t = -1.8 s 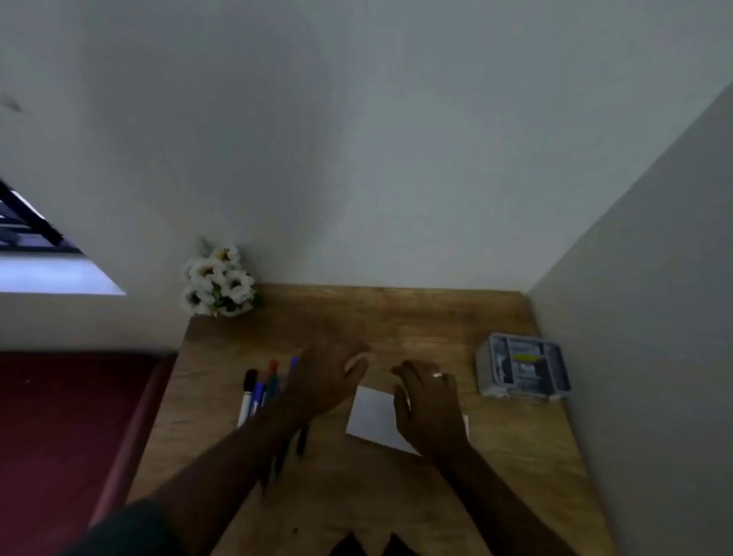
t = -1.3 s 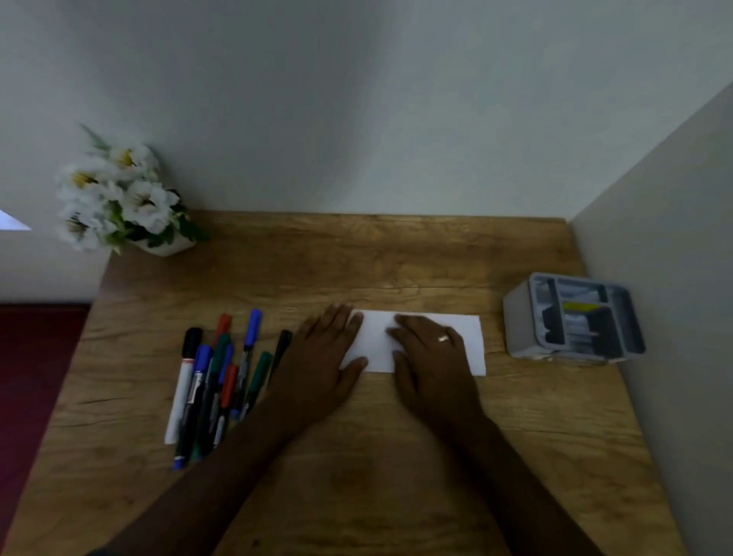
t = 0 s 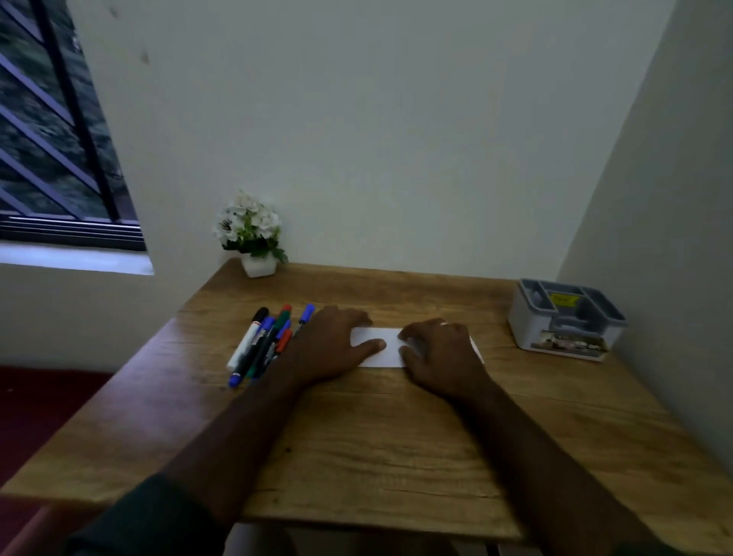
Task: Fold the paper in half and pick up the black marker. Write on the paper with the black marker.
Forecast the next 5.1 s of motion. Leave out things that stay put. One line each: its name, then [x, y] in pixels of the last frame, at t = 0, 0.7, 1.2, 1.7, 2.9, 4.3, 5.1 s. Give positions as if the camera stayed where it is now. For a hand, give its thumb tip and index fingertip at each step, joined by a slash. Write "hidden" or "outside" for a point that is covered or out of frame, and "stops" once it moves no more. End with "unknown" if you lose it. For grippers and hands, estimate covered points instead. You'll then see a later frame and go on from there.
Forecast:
white folded paper: [395, 347] [377, 326] [377, 326] [377, 326] [377, 326] [415, 358] [415, 361]
black marker with teal end: [320, 358] [320, 358] [323, 357] [362, 294] [403, 301] [418, 335] [404, 346]
black marker cap: [330, 331] [330, 331] [341, 318] [337, 284] [360, 306] [350, 340] [350, 342]
left hand: [382, 341]/[372, 320] [326, 312]/[328, 316] [348, 321]/[342, 319] [329, 278]/[326, 279] [363, 306]/[382, 295] [364, 367]/[377, 340] [357, 348]/[362, 317]
right hand: [402, 350]/[399, 336] [354, 314]/[349, 314] [347, 342]/[346, 329] [359, 299]/[365, 280] [389, 274]/[379, 294] [377, 328]/[374, 334] [360, 343]/[369, 355]

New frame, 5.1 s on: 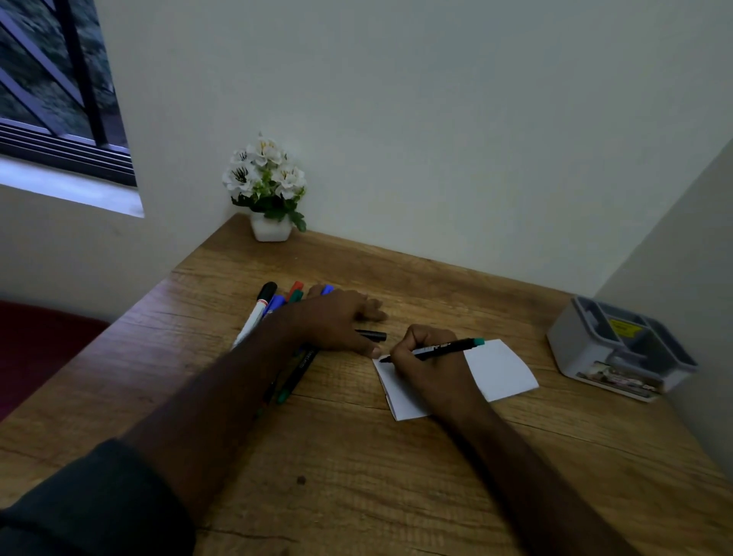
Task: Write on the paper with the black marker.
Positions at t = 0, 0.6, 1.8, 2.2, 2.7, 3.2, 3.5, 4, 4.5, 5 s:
black marker with teal end: [433, 351] [429, 350] [432, 348] [433, 347] [450, 341] [440, 347] [438, 346] [442, 346] stops
right hand: [389, 345]/[397, 360] [386, 344]/[396, 360] [391, 345]/[400, 361] [394, 344]/[403, 360] [409, 337]/[412, 352] [401, 344]/[406, 360] [399, 344]/[406, 359] [404, 343]/[412, 358] [402, 341]/[410, 356] [408, 341]/[416, 356]

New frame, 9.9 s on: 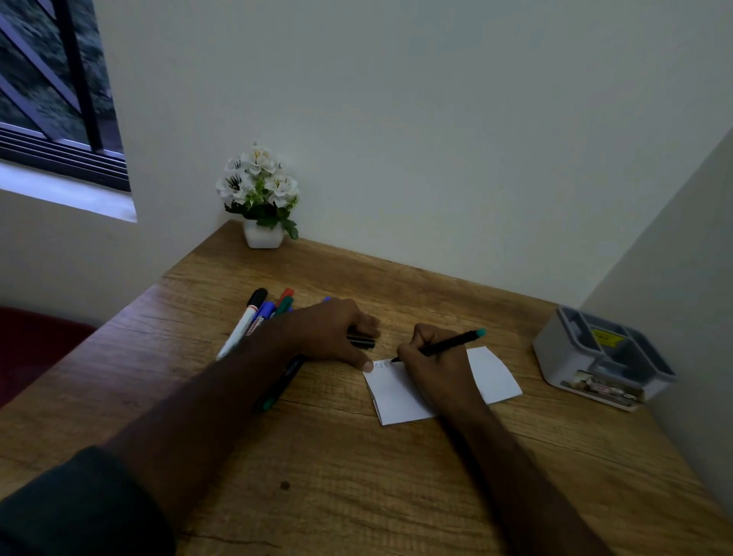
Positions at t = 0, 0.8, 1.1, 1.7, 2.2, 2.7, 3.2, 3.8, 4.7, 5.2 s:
black marker with teal end: [439, 346] [438, 347] [448, 344] [459, 338] [471, 338] [448, 335] [446, 330] [439, 284] [510, 313] [657, 326]
black marker cap: [361, 342] [361, 341] [361, 342] [364, 330] [390, 313] [398, 325] [400, 318] [456, 310] [540, 297] [689, 304]
left hand: [372, 362]/[381, 327] [373, 363]/[382, 326] [373, 363]/[382, 326] [371, 336]/[376, 328] [395, 320]/[407, 312] [401, 332]/[411, 323] [404, 326]/[413, 316] [405, 337]/[405, 325] [451, 325]/[445, 323] [570, 340]/[559, 339]
right hand: [399, 346]/[407, 359] [400, 348]/[409, 362] [407, 343]/[415, 357] [434, 327]/[431, 333] [444, 322]/[440, 330] [421, 325]/[428, 337] [417, 323]/[428, 329] [444, 306]/[436, 294] [517, 301]/[517, 304] [655, 311]/[675, 327]

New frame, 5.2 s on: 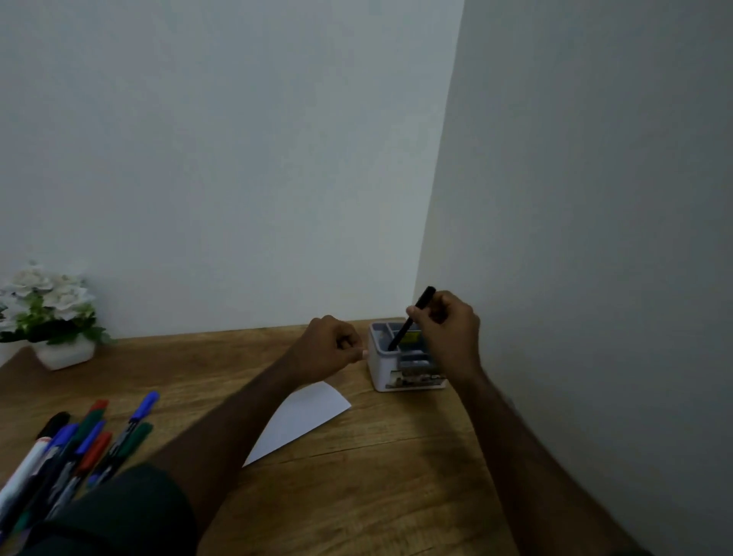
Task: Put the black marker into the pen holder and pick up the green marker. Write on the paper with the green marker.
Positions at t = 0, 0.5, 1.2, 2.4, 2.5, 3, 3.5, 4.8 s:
black marker with teal end: [411, 320] [399, 332] stops
green marker: [59, 504] [59, 504] [59, 504] [129, 427] [140, 393] [234, 391] [252, 386] [250, 401]
black marker cap: [426, 297] [402, 326] stops
green marker cap: hidden hidden [115, 450] [122, 387] [143, 370] [226, 387] [222, 410] [215, 418]
left hand: [366, 352]/[360, 354] [343, 359]/[336, 362] [100, 422]/[93, 433] [109, 377]/[123, 368] [130, 368]/[145, 359] [217, 380]/[223, 384] [217, 412]/[216, 399] [213, 441]/[224, 396]
right hand: [411, 308]/[424, 316] [379, 340]/[397, 326] [141, 423]/[142, 426] [132, 392]/[142, 401] [157, 373]/[159, 385] [236, 389]/[238, 384] [258, 381]/[255, 374] [239, 410]/[241, 423]

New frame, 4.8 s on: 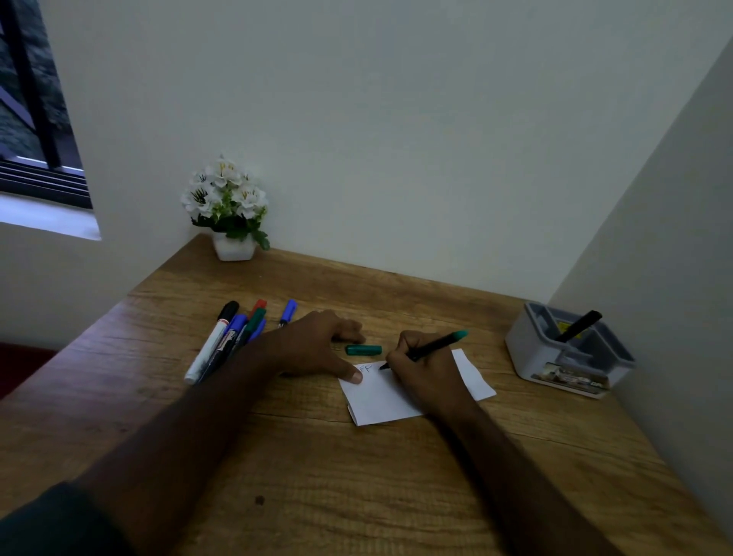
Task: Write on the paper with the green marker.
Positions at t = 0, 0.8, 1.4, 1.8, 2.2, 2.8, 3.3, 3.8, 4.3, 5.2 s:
green marker: [425, 350] [423, 349] [426, 346] [427, 346] [429, 345] [430, 345] [432, 345] [435, 344] [434, 343] [441, 343]
right hand: [389, 351]/[392, 364] [387, 349]/[392, 361] [388, 347]/[392, 357] [392, 347]/[396, 360] [393, 346]/[398, 358] [395, 346]/[404, 362] [395, 346]/[402, 360] [400, 347]/[407, 360] [399, 344]/[404, 357] [404, 343]/[410, 358]

